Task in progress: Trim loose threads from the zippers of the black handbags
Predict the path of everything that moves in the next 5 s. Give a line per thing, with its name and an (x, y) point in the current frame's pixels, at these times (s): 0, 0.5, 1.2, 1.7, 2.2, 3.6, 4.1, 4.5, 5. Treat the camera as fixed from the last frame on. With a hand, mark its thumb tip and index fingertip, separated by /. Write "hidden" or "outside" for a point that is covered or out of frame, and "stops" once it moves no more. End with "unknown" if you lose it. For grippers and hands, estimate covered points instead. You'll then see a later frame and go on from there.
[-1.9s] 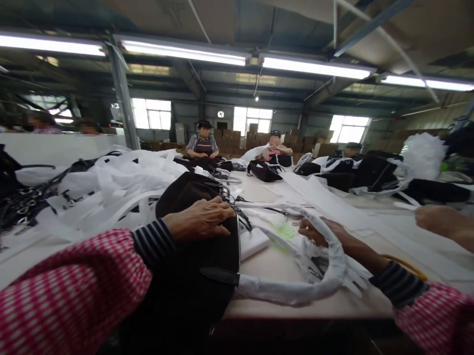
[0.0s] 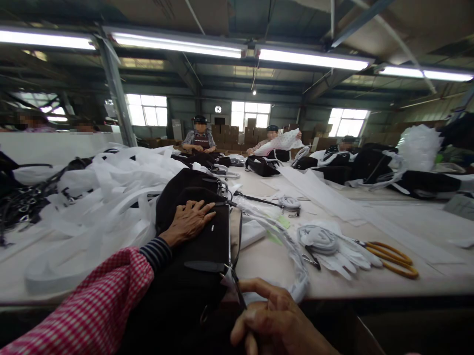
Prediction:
black handbag with white-wrapped handles: (190, 247) (193, 235) (189, 239) (185, 244) (194, 240) (192, 226) stops
left hand: (212, 214)/(214, 205) (241, 247)/(240, 248) (261, 317)/(274, 304) (138, 222)/(145, 199) (229, 236)/(234, 243) unknown
right hand: (244, 317)/(229, 296) (253, 228)/(238, 219) (281, 202)/(285, 204) (235, 230)/(238, 235) (238, 254)/(238, 262) (229, 216)/(230, 212) (234, 230)/(232, 229) (250, 221)/(247, 222) (292, 212)/(291, 213)

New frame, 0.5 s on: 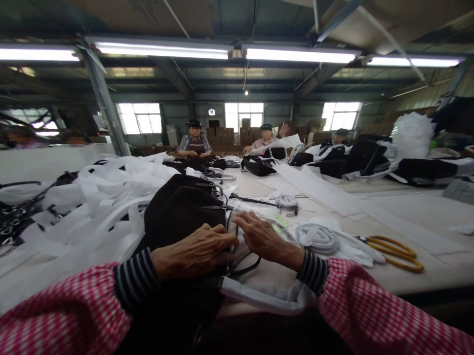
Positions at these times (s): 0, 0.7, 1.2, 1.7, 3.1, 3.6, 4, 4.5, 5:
black handbag with white-wrapped handles: (184, 247) (176, 252) (173, 258) (184, 251) (185, 235) (185, 234) (186, 233) (185, 234) (185, 238)
left hand: (235, 255)/(234, 256) (257, 335)/(271, 318) (119, 239)/(127, 213) (222, 244)/(228, 250) unknown
right hand: (248, 233)/(232, 224) (274, 204)/(278, 205) (228, 237)/(232, 242) (232, 263)/(234, 271) (224, 221)/(224, 217) (229, 237)/(227, 235) (245, 225)/(242, 226) (290, 212)/(288, 213) unknown

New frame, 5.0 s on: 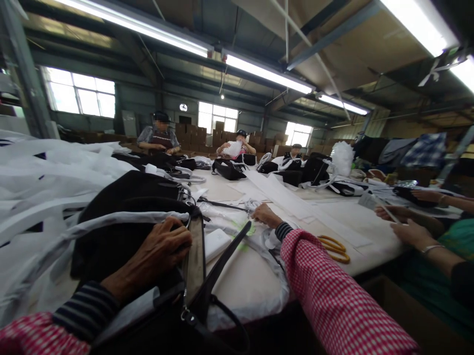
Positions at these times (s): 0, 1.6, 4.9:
black handbag with white-wrapped handles: (137, 251) (156, 236) (141, 249)
left hand: (188, 245)/(187, 249) (181, 245)/(179, 243) (190, 251)/(196, 252)

